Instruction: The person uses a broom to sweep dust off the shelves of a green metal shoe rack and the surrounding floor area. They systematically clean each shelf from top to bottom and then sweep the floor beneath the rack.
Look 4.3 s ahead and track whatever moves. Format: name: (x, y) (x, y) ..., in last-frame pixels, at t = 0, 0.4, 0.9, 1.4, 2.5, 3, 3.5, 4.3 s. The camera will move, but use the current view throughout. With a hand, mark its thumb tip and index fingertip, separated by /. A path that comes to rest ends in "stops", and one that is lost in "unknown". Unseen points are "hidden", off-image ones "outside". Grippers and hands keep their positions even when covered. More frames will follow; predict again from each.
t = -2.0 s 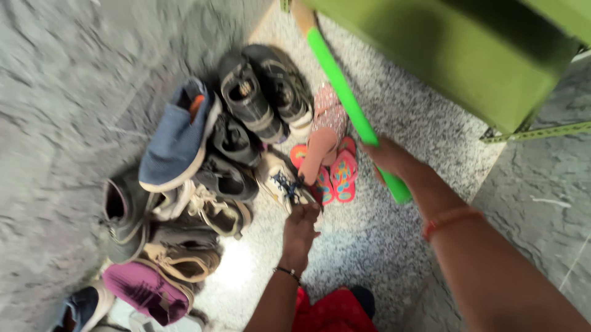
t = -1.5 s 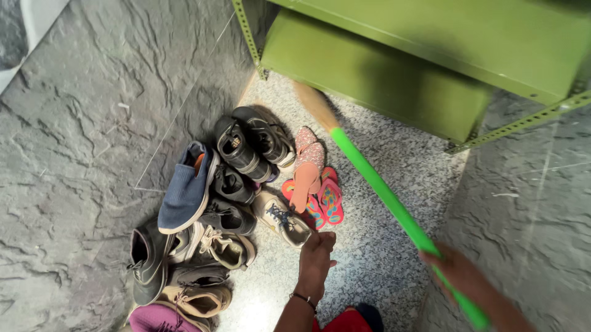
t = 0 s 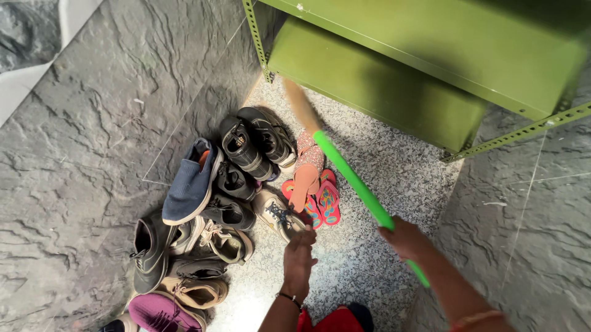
grass broom with green handle: (343, 167) (349, 132) (355, 129) (353, 148) (378, 217) (355, 164) outside (59, 76)
left hand: (308, 229)/(314, 233) (307, 229)/(313, 230) (312, 228)/(320, 235) (319, 240)/(325, 236) (329, 271)/(328, 272) (239, 296)/(249, 289) outside unknown
right hand: (379, 229)/(389, 231) (421, 202)/(432, 193) (421, 188)/(434, 182) (398, 211)/(412, 205) (399, 303)/(403, 306) (426, 295)/(422, 300) unknown

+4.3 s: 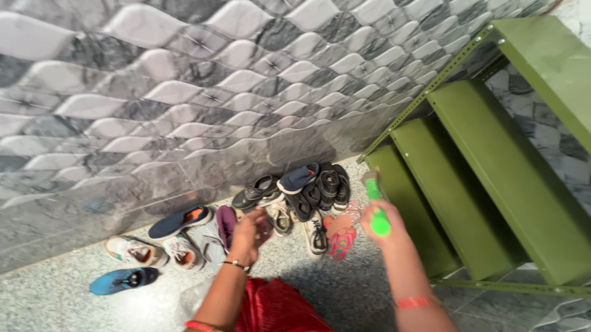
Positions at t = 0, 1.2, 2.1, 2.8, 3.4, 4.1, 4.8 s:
grass broom with green handle: (373, 192) (393, 168) (352, 202) outside outside outside outside
left hand: (260, 210)/(265, 213) (267, 209)/(275, 210) (192, 234)/(205, 233) (206, 241)/(218, 240) (187, 238)/(195, 231) (96, 309)/(103, 300) outside
right hand: (375, 200)/(368, 205) (361, 165)/(364, 169) (348, 169)/(353, 174) (311, 178)/(282, 196) (242, 224)/(220, 278) (189, 284)/(170, 268) outside/(88, 320)

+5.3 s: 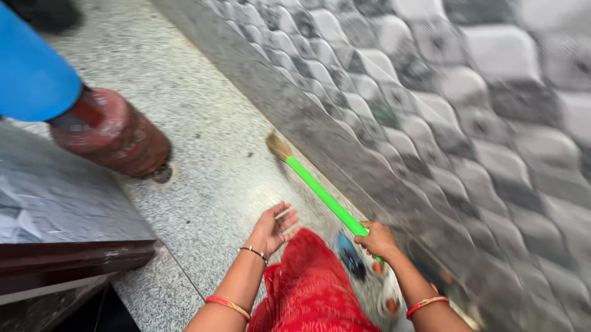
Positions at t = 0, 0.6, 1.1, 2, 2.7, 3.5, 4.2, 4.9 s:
grass broom with green handle: (311, 183) (306, 154) (299, 145) (290, 145) (335, 245) stops
left hand: (281, 204)/(288, 208) (273, 217)/(281, 218) (250, 203)/(259, 204) (258, 196)/(266, 200) (315, 216)/(318, 223) (326, 276)/(328, 284) (330, 315)/(331, 323) (365, 310)/(367, 322)
right hand: (357, 240)/(358, 225) (346, 187)/(349, 184) (355, 195)/(353, 195) (347, 197)/(347, 192) (363, 314)/(359, 317) outside outside outside

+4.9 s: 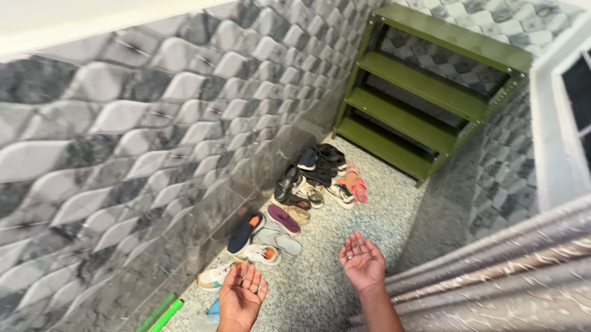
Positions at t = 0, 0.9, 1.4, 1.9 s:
left hand: (233, 268)/(244, 266) (177, 288)/(185, 280) outside outside
right hand: (367, 241)/(357, 234) (340, 164)/(331, 165) (274, 172)/(266, 177) (197, 214)/(193, 226)

